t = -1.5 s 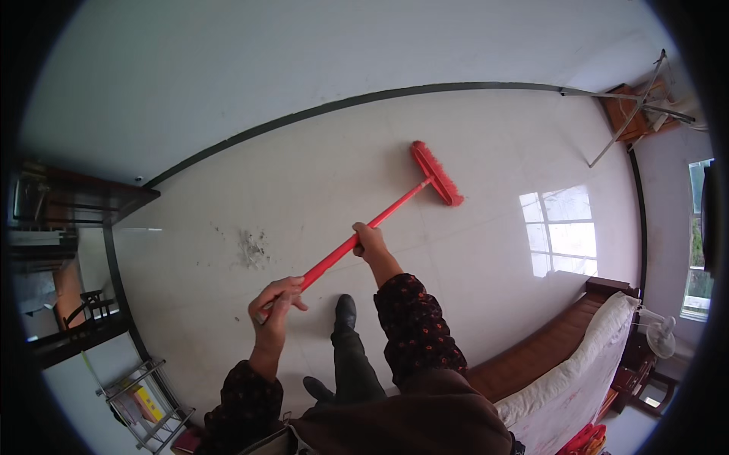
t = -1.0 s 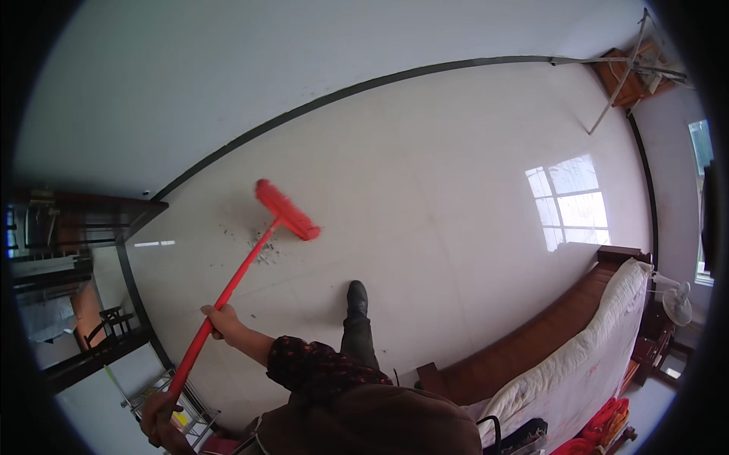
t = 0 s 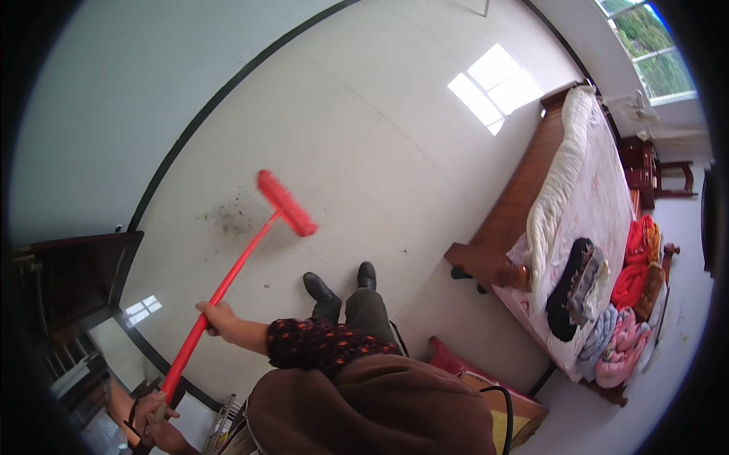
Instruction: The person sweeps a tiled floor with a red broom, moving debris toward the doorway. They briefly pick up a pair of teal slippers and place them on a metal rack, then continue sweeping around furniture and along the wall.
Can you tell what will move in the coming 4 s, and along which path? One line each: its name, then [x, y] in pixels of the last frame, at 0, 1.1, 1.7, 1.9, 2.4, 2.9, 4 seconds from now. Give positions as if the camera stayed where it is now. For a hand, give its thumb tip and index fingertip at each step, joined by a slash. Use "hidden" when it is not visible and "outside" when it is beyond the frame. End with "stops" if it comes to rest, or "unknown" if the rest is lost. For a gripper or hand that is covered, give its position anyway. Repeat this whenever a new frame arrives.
red broom: [238, 266] [414, 322] [499, 351] [500, 336] [462, 343] [464, 362] [466, 356]
pair of teal slippers: [464, 275] [464, 275] [464, 275] [464, 275] [467, 291] [462, 299] [442, 307]
left hand: [145, 414]/[154, 402] [292, 373]/[297, 370] [481, 366]/[479, 368] [480, 365]/[479, 364] [417, 409]/[413, 404] [422, 440]/[416, 438] [445, 404]/[440, 403]
right hand: [197, 302]/[203, 313] [354, 300]/[348, 312] [480, 334]/[478, 336] [481, 322]/[478, 324] [420, 343]/[420, 349] [419, 362]/[415, 368] [430, 345]/[429, 349]

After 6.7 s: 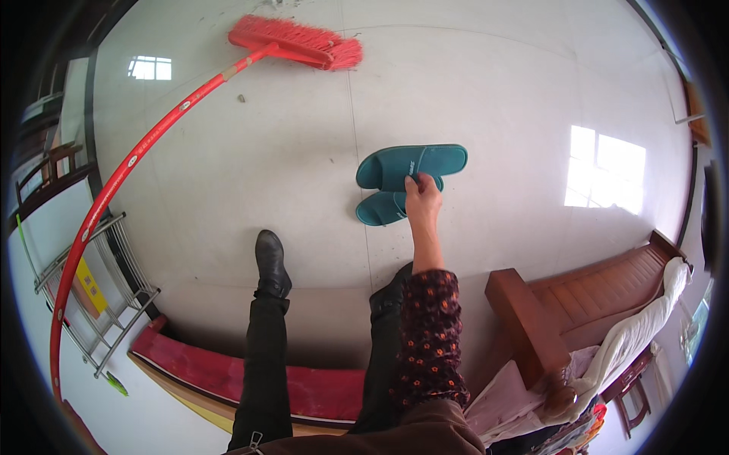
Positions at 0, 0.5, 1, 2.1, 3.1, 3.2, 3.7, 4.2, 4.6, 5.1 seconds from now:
red broom: hidden hidden [163, 169] outside [115, 439] [118, 443] outside hidden hidden hidden
pair of teal slippers: [406, 182] [400, 186] [432, 215] [61, 341] [74, 355] [74, 357] [74, 357] hidden hidden hidden
right hand: [406, 183]/[419, 173] [386, 205]/[411, 185] [443, 226]/[435, 211] [59, 299]/[66, 297] [74, 332]/[80, 330] [80, 333]/[85, 332] [125, 350]/[129, 343] [174, 385]/[182, 381] outside outside

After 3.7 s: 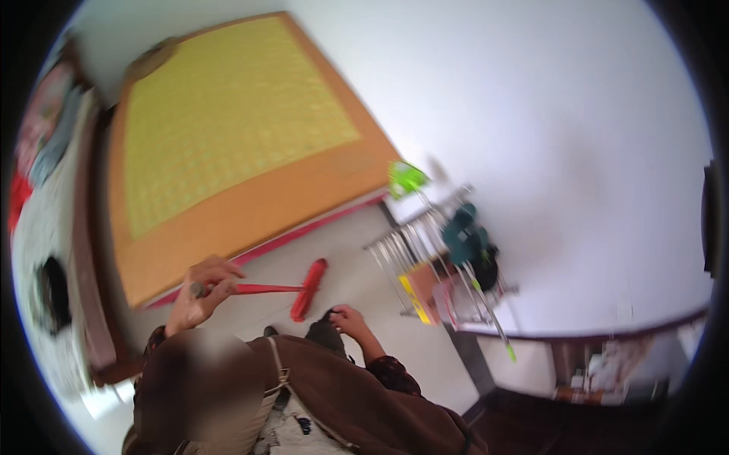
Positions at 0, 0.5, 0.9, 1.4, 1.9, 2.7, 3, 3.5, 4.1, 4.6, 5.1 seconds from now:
red broom: [264, 289] [145, 337] [91, 406] hidden [36, 249] [63, 124] [90, 90] [75, 98] [67, 140] [58, 157] [48, 201]
left hand: [229, 288]/[229, 295] [123, 365]/[144, 375] unknown
right hand: [329, 316]/[330, 312] [278, 294]/[275, 288] [176, 341]/[177, 338] [83, 327]/[69, 310] [62, 258]/[57, 255] [75, 139]/[76, 135] [97, 100]/[99, 95] [79, 119]/[81, 117] [75, 158]/[77, 156] [69, 170]/[72, 169] [62, 218]/[66, 218]

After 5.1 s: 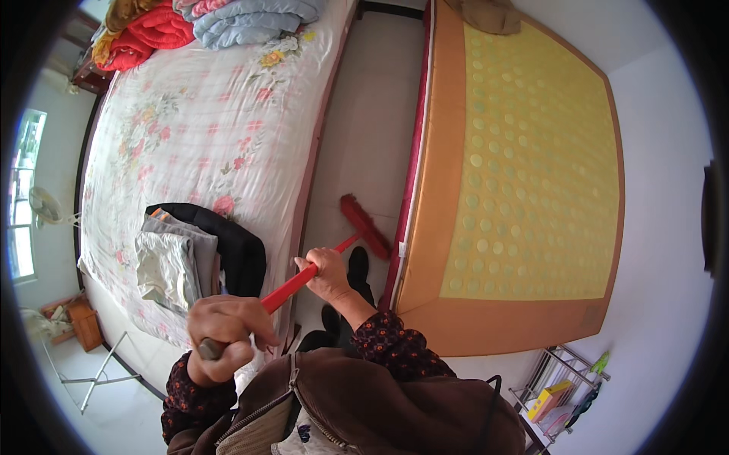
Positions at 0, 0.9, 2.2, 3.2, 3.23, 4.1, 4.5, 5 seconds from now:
red broom: [305, 275] [278, 388] [343, 419] outside outside outside [451, 446] outside
left hand: [251, 350]/[239, 353] outside outside outside outside outside outside outside
right hand: [300, 255]/[314, 264] [276, 350]/[289, 354] [333, 393]/[340, 393] outside outside outside [443, 422]/[450, 424] outside

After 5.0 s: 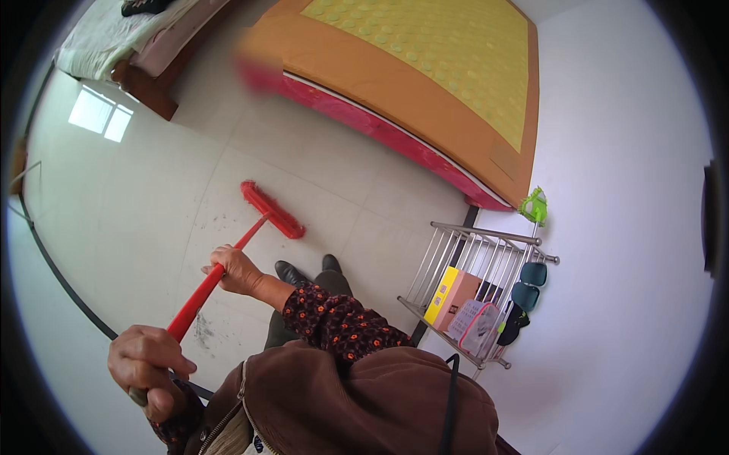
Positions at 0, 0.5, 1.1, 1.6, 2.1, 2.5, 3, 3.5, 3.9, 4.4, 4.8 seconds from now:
red broom: [220, 268] [398, 227] [384, 242] [375, 195] [269, 252] [325, 252] [373, 264] [376, 257] [362, 229] [375, 252] [426, 336]
green triangular mop: [510, 305] [510, 305] [510, 305] [510, 305] [510, 305] [510, 305] [482, 307] [473, 304] [496, 300] [395, 394] [322, 418]
left hand: [168, 409]/[166, 385] [381, 287]/[365, 292] [474, 376]/[410, 377] [350, 253]/[342, 263] [174, 266]/[196, 292] [230, 140]/[246, 178] [345, 134]/[339, 169] [380, 129]/[365, 159] [394, 106]/[375, 135] [431, 197]/[414, 204] [468, 327]/[456, 327]
right hand: [207, 270]/[220, 270] [375, 223]/[386, 226] [310, 249]/[321, 252] [349, 200]/[355, 199] [241, 262]/[243, 248] [482, 306]/[489, 303] [478, 327]/[484, 328] [473, 332]/[475, 324] [492, 339]/[493, 328] [378, 445]/[379, 433] [307, 452]/[305, 445]

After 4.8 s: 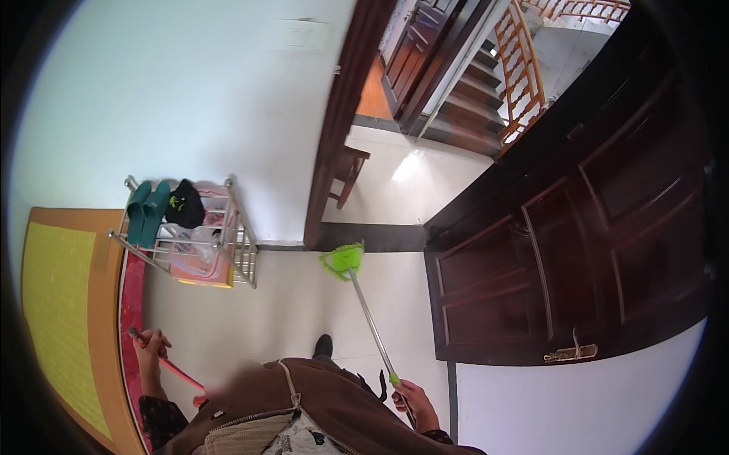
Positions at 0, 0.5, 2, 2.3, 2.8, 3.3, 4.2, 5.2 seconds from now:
red broom: [174, 371] [231, 314] [345, 322] [331, 346] [322, 394] [284, 432] [251, 451] [200, 420]
pair of teal slippers: [146, 213] [146, 213] [146, 213] [146, 213] [146, 213] [146, 213] [146, 213] [95, 276]
green triangular mop: [379, 344] [419, 232] [305, 166] [335, 168] [335, 168] hidden hidden hidden
metal shoe rack: [191, 233] [191, 233] [191, 233] [191, 233] [191, 233] [191, 233] [179, 254] [149, 272]
left hand: [157, 330]/[161, 341] [212, 276]/[213, 291] [307, 367]/[326, 364] [310, 411]/[328, 398] outside outside outside unknown
right hand: [395, 385]/[390, 384] [439, 258]/[441, 250] [299, 129]/[290, 129] [337, 135]/[326, 129] [345, 220]/[340, 219] [252, 265]/[248, 265] [167, 261]/[169, 257] [140, 308]/[143, 307]

